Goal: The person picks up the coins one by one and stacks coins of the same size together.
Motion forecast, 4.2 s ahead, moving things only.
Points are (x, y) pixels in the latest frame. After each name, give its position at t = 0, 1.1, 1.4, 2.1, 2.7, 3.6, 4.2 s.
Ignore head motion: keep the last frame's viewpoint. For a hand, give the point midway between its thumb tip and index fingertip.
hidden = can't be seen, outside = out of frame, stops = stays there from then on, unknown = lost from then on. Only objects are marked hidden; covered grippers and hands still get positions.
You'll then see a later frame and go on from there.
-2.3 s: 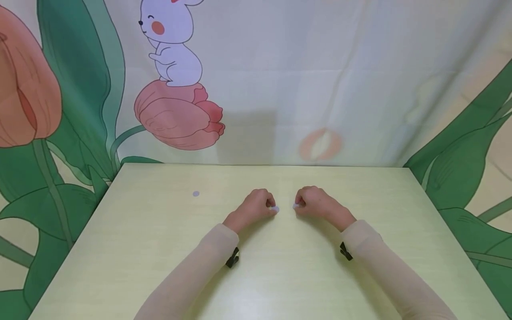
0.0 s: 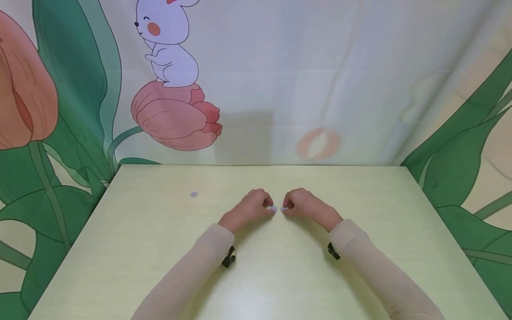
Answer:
left hand: (265, 203) (194, 191) (195, 191) (197, 192) stops

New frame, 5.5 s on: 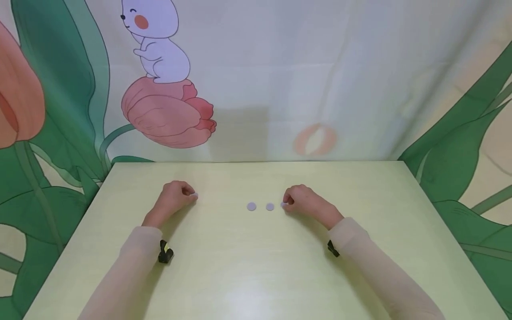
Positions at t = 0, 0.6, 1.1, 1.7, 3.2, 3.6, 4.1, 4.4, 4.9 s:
small silver coin: (194, 196) (214, 192) (235, 193) (249, 193) (265, 198) (271, 197) (278, 200) (281, 204) (280, 204)
left hand: (198, 191) (215, 188) (234, 190) (246, 191) (259, 195) (264, 195) (270, 196) stops

